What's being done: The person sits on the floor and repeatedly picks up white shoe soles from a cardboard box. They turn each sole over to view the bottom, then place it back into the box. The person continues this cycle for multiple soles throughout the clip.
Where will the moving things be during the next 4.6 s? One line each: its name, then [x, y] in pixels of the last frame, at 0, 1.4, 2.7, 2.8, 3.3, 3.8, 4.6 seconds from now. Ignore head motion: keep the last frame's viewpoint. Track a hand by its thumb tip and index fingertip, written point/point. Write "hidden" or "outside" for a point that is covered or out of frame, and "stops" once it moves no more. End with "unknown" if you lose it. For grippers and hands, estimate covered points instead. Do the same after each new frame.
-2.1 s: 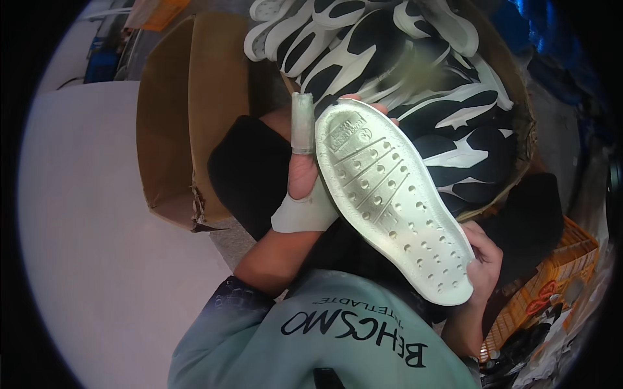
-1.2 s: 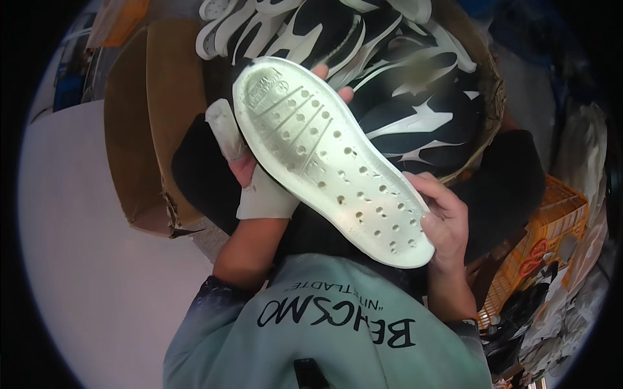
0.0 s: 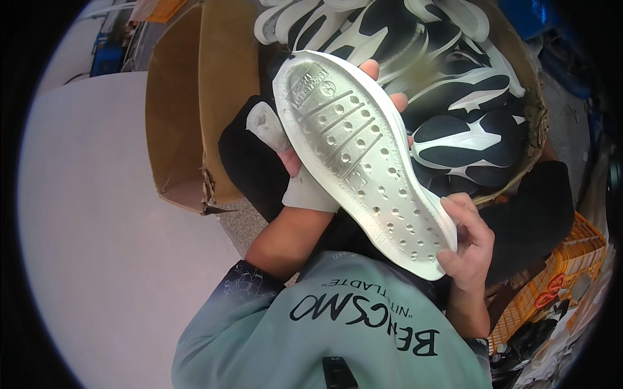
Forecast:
white and black shoe sole: hidden hidden [501, 107] [478, 122] [429, 78] [425, 82] [407, 80]
left hand: [256, 153]/[335, 60] outside [405, 41]/[412, 35] [406, 42]/[416, 39] outside outside outside
right hand: [437, 261]/[440, 200] [503, 174]/[494, 127] [544, 169]/[561, 150] [491, 192]/[514, 179] [475, 187]/[483, 144] [476, 200]/[485, 155] [460, 196]/[471, 148]

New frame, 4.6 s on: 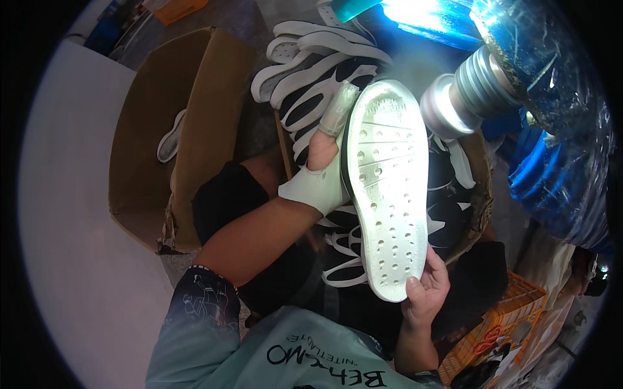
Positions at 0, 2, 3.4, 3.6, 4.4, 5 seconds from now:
white and black shoe sole: [387, 190] [387, 188] [383, 185] [380, 185] [379, 188] [319, 180]
left hand: [344, 94]/[404, 104] [338, 93]/[402, 107] [337, 91]/[396, 100] [334, 86]/[400, 100] [337, 93]/[392, 96] [260, 74]/[309, 54]

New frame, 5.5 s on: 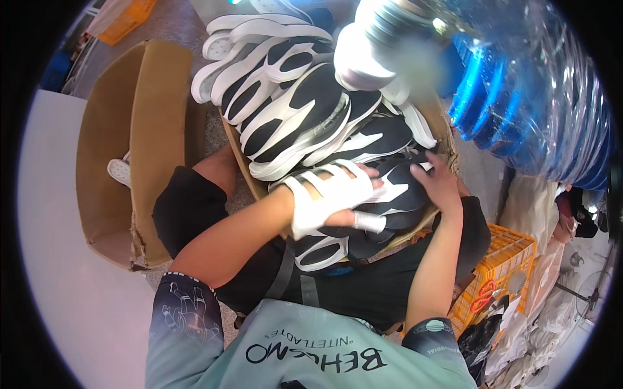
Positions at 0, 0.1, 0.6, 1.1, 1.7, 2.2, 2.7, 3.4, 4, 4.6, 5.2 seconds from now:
white and black shoe sole: [387, 190] [389, 192] [349, 160] [357, 161] [336, 138] [87, 186] hidden hidden hidden hidden hidden
white and black shoe sole: [362, 143] [362, 143] hidden hidden hidden [366, 143] [343, 137] [382, 166] [371, 110] [105, 179] hidden
white and black shoe sole: hidden hidden hidden hidden hidden [372, 205] [372, 205] [372, 205] [372, 205] [368, 198] [332, 159]
left hand: [362, 217]/[376, 177] [361, 230]/[386, 189] [328, 113]/[343, 107] [298, 67]/[361, 67] [272, 66]/[344, 61] [277, 70]/[309, 72] [331, 102]/[336, 84] [307, 88]/[367, 78] [297, 45]/[342, 33] [332, 115]/[340, 96] [304, 101]/[310, 94]
right hand: [410, 169]/[425, 155] [413, 179]/[426, 169] [380, 175]/[397, 140] [403, 228]/[399, 184] [383, 203]/[377, 173] [397, 127]/[410, 122] [372, 194]/[382, 157] [426, 235]/[422, 201] [426, 171]/[407, 141] [399, 162]/[408, 150] [363, 202]/[376, 159]

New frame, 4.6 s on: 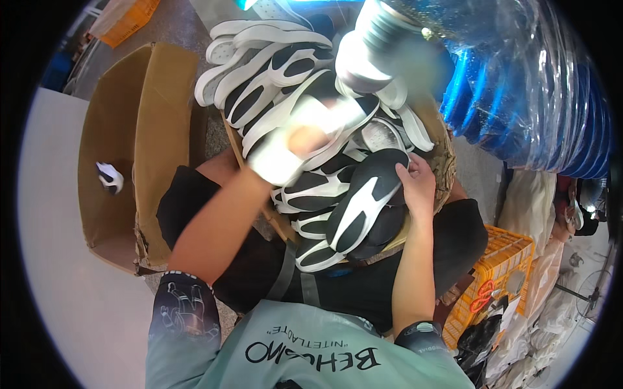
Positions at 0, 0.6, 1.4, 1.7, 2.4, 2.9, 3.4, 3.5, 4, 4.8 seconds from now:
white and black shoe sole: [367, 200] [333, 161] [340, 176] [340, 116] [360, 93] [363, 78] [238, 51] [190, 69] [145, 90] hidden
white and black shoe sole: hidden hidden hidden hidden hidden hidden [365, 218] [365, 218] [388, 201] [413, 171]
left hand: [332, 118]/[339, 100] [305, 105]/[311, 99] [323, 140]/[347, 140] [308, 102]/[356, 94] [297, 48]/[351, 48] [306, 27]/[349, 39] [182, 39]/[227, 12] [130, 68]/[191, 15] [88, 100]/[96, 54] [357, 139]/[374, 139]
right hand: [397, 164]/[406, 153] [362, 203]/[375, 161] [353, 156]/[347, 139] [346, 205]/[384, 149] [364, 172]/[404, 110] [382, 146]/[404, 94] [337, 159]/[352, 121] [359, 173]/[370, 145] [411, 166]/[419, 162] [445, 206]/[448, 185]

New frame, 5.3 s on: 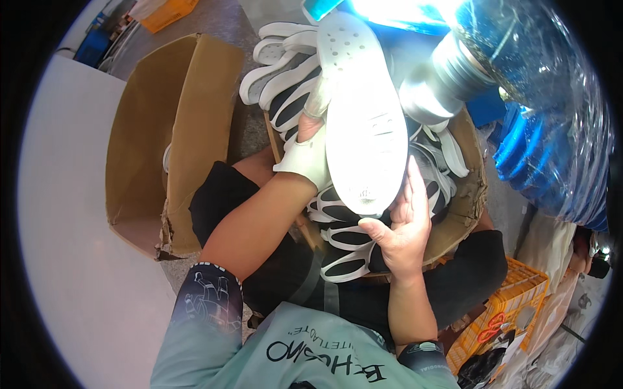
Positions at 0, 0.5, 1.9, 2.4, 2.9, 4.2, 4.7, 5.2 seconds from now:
white and black shoe sole: [362, 117] [359, 140] [362, 180] [359, 179] [352, 173] [300, 180] [295, 179] [297, 170]
left hand: [316, 86]/[360, 77] [319, 90]/[381, 95] [294, 91]/[345, 90] [282, 92]/[329, 88] [260, 90]/[311, 78] [215, 81]/[267, 51] [217, 87]/[259, 58] [216, 89]/[254, 56]
right hand: [360, 221]/[407, 159] [372, 247]/[410, 192] [420, 271]/[428, 227] [421, 273]/[420, 226] [409, 270]/[404, 219] [368, 270]/[379, 205] [365, 269]/[377, 205] unknown

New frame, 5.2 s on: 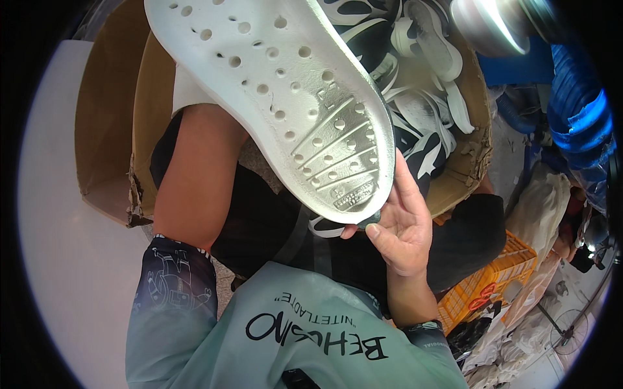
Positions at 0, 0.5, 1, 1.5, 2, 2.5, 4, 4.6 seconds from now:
white and black shoe sole: [289, 92] [287, 90] [228, 30] hidden hidden hidden hidden hidden
white and black shoe sole: [426, 158] [426, 158] [426, 158] [405, 160] [447, 154] [394, 154] [491, 96] [55, 96]
left hand: outside outside outside [393, 133]/[393, 115] [387, 116]/[404, 116] [391, 93]/[399, 82] outside outside

